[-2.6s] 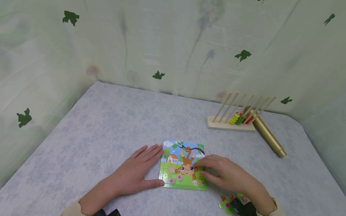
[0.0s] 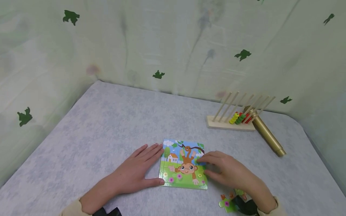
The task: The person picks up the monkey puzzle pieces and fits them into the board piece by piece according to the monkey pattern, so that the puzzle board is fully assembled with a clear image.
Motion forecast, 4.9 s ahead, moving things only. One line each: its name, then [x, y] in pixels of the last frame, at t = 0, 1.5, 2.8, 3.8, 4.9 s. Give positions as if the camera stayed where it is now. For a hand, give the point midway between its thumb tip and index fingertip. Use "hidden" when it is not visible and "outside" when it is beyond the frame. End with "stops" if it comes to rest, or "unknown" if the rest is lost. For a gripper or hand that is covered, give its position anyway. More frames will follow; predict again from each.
green puzzle piece with pink flower: [228, 203] [229, 203] [209, 182] [185, 178] [182, 177]
right hand: [196, 168] [222, 199] [205, 183] [183, 178] [178, 176]

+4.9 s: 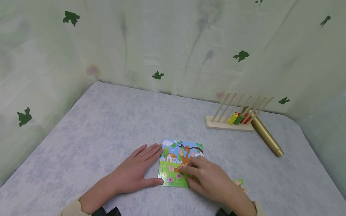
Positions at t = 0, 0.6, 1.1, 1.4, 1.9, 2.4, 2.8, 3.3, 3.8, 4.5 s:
green puzzle piece with yellow flower: [240, 185] [240, 185] [240, 185] [240, 185] [240, 185] [238, 188] [240, 189] [239, 186] [235, 186] [230, 186]
right hand: [177, 175] [179, 178] [194, 178] [204, 178] [218, 184] [228, 188] [232, 189] [236, 184] [228, 186] [225, 184]

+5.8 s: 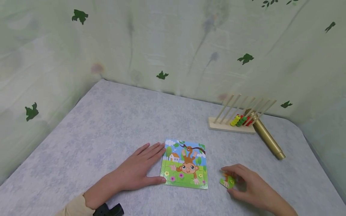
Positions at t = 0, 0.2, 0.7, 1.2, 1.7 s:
green puzzle piece with yellow flower: [228, 181] [226, 180] [209, 177] [198, 178] hidden
right hand: [218, 180] [217, 178] [204, 178] [195, 181] unknown

